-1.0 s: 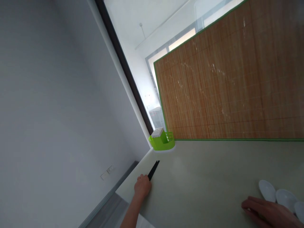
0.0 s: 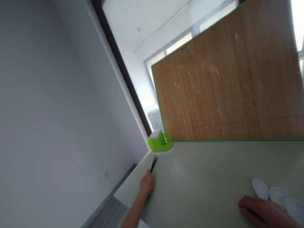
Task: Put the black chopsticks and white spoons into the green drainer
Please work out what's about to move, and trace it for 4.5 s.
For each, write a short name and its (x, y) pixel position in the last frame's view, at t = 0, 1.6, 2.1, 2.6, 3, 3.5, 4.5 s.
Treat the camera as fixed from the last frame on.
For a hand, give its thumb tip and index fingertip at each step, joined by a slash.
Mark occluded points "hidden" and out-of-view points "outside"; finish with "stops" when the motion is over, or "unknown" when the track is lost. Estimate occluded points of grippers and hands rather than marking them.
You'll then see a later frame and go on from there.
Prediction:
green utensil drainer: (161, 143) (161, 143) (164, 143) (168, 143) (202, 149) (230, 154) (233, 153)
pair of black chopsticks: (151, 173) (253, 207) (248, 200) (248, 200) (248, 202) (252, 219) (249, 203)
left hand: (150, 176)/(151, 175) (201, 168)/(198, 162) unknown
right hand: (241, 208)/(242, 215) (245, 202)/(249, 209) (247, 202)/(248, 208) (246, 203)/(247, 209) (247, 203)/(247, 208) (248, 204)/(240, 201) (243, 202)/(244, 208)

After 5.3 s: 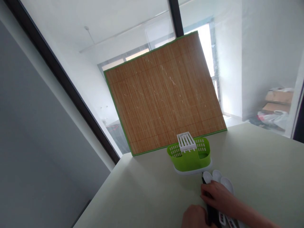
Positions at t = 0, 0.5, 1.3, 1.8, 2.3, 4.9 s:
pair of black chopsticks: (209, 203) (194, 196) (197, 188) (187, 184) (188, 185) hidden
left hand: outside/(209, 227) (194, 222)/(193, 216) (198, 198)/(199, 201) unknown
right hand: (203, 195)/(206, 199) (199, 196)/(205, 202) (195, 194)/(196, 196) (190, 197)/(193, 196) (194, 203)/(190, 202) unknown

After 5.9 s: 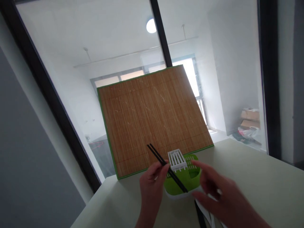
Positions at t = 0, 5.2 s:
pair of black chopsticks: (167, 168) (169, 162)
pair of black chopsticks: (200, 217) (181, 207)
left hand: (167, 166)/(166, 162) (186, 215)/(184, 211)

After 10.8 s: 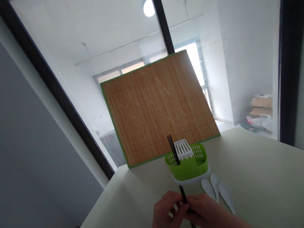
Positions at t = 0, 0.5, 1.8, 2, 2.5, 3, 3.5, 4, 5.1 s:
pair of black chopsticks: (187, 205) (155, 154) (172, 151) stops
white spoon: (209, 189) (209, 189) (209, 189) (209, 189) (209, 189) (203, 193) (195, 191) (163, 149) (169, 154)
left hand: (186, 204)/(187, 199) (153, 152)/(151, 149) (170, 145)/(170, 146) (171, 145)/(171, 146) (162, 156)/(161, 153) (193, 186)/(191, 180) (190, 188)/(192, 187) (158, 146)/(157, 144) (167, 152)/(166, 153)
right hand: (184, 214)/(182, 214) (202, 184)/(200, 187) (212, 179)/(212, 183) (211, 182)/(210, 183) (210, 182)/(211, 185) (199, 175)/(200, 177) (197, 194)/(197, 197) (199, 195)/(195, 195) (201, 197)/(197, 199)

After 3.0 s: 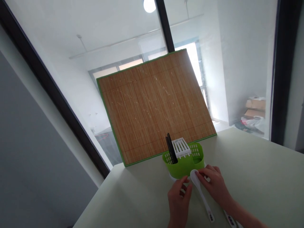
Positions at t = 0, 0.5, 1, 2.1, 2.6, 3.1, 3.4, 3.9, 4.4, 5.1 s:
white spoon: (200, 191) (192, 189) (162, 148) (167, 153) stops
white spoon: (228, 215) (228, 215) (228, 215) (228, 215) (228, 215) (215, 188) (205, 191) (174, 157) (167, 152) (167, 154)
white spoon: (229, 193) (229, 193) (229, 193) (229, 193) (229, 193) (229, 193) (229, 193) (229, 193) (229, 193) (225, 185)
left hand: (190, 185)/(188, 178) (187, 186)/(189, 185) (157, 145)/(155, 143) (165, 151)/(164, 152) (161, 163)/(157, 159) (178, 184)/(179, 178) (191, 189)/(190, 180) (166, 156)/(165, 153) (163, 147)/(162, 146) (162, 150)/(159, 147)
right hand: (197, 173)/(197, 176) (194, 192)/(194, 195) (195, 193)/(191, 193) (197, 195)/(193, 197) (213, 170)/(213, 171) (208, 171)/(207, 175) (202, 181)/(197, 178) (208, 174)/(204, 175) (219, 180)/(222, 183) (216, 178)/(219, 185)

